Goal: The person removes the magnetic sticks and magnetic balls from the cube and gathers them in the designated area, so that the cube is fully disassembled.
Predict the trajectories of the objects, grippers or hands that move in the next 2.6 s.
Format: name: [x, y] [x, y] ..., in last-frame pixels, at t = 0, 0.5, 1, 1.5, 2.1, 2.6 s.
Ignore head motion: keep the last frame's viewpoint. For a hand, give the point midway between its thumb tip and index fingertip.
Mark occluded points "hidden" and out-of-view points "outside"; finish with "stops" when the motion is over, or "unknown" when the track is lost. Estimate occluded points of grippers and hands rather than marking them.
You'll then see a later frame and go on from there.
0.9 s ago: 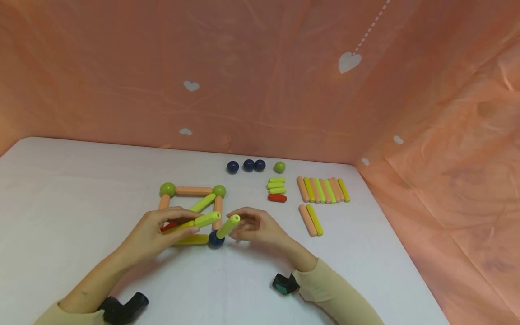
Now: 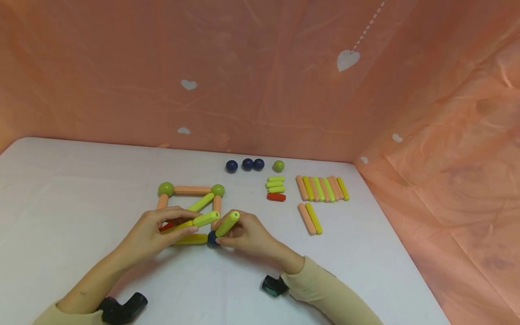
long lime magnetic stick: [227, 224] [246, 212] [299, 210] [324, 211] [319, 220] [316, 215]
short lime magnetic stick: [206, 218] [207, 218] [216, 215] stops
long yellow magnetic stick: [180, 227] [181, 227] [193, 224] [188, 228] stops
short red magnetic stick: [168, 226] [168, 226] [168, 226] [168, 226] [168, 226] [179, 231]
left hand: [195, 225] [196, 224] [205, 222] [197, 227] [173, 235] [173, 235]
right hand: [213, 236] [232, 227] [289, 214] [319, 209] [316, 217] [266, 209]

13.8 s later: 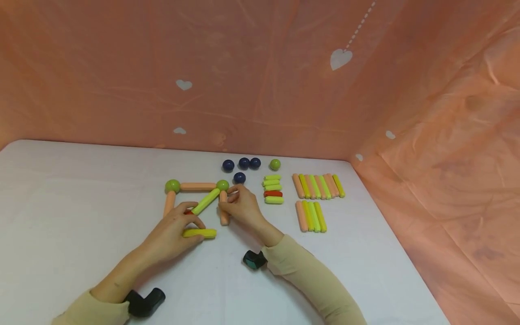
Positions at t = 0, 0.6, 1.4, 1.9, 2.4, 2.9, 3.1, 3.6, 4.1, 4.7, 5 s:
long peach magnetic stick: [224, 208] [231, 207] [276, 211] [320, 207] [327, 217] stops
left hand: [201, 234] [199, 233] [199, 233] [198, 232] [196, 232] [196, 231] [197, 231] [197, 232] [197, 231] [177, 227] [169, 231]
right hand: [221, 199] [224, 198] [272, 201] [315, 197] [322, 206] [316, 202] [295, 201] [246, 213] [216, 226] [209, 230] [206, 231]

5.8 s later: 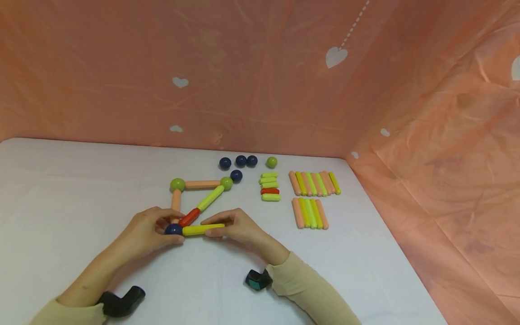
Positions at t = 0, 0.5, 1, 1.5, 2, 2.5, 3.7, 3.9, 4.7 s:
long yellow magnetic stick: [204, 229] [223, 225] [272, 209] [320, 201] [331, 213] stops
dark blue magnetic ball: [174, 231] [171, 231] [171, 230] [169, 236] [172, 244] [172, 245] [209, 238] [208, 238] [215, 233]
short red magnetic stick: [189, 218] [188, 218] [187, 218] [184, 224] [187, 229] [187, 229] [200, 221] stops
long lime magnetic stick: [211, 198] [209, 197] [209, 198] [206, 202] [207, 205] [207, 205] [188, 198] [189, 198] [185, 200]
green magnetic ball: [177, 185] [175, 185] [175, 185] [173, 189] [171, 195] [171, 194] [160, 220] [158, 225] [157, 233]
green magnetic ball: [227, 183] [224, 182] [224, 183] [223, 186] [221, 188] [221, 188] [179, 180] [178, 179] [168, 184]
long peach magnetic stick: [202, 184] [200, 183] [199, 183] [198, 187] [196, 191] [196, 191] [168, 197] [169, 193] [162, 204]
long peach magnetic stick: [175, 205] [174, 204] [173, 204] [171, 209] [171, 216] [171, 218] [186, 231] [181, 230] [187, 232]
left hand: [182, 231] [179, 232] [179, 229] [177, 235] [176, 244] [171, 241] [191, 236] [178, 229] [170, 233]
right hand: [200, 229] [221, 225] [269, 208] [319, 201] [329, 210] [327, 204] [259, 210] [243, 216] [210, 229]

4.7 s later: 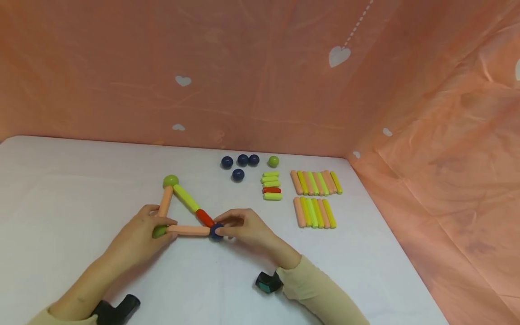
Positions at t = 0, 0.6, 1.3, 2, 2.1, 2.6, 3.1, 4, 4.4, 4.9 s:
dark blue magnetic ball: [217, 232] [224, 225] [225, 223] [228, 222] [229, 222] [249, 215] [255, 177] [250, 171] stops
green magnetic ball: [159, 231] [170, 232] [173, 233] [175, 231] [176, 231] [171, 232] [167, 232] stops
long peach magnetic stick: [189, 231] [195, 230] [196, 228] [199, 227] [199, 226] [196, 231] stops
left hand: [173, 231] [188, 228] [193, 231] [196, 230] [195, 230] [190, 232] [181, 233] [169, 234] stops
right hand: [213, 228] [215, 227] [215, 226] [213, 228] [214, 227] [233, 216] [248, 177] [246, 169] [241, 179] [214, 215]

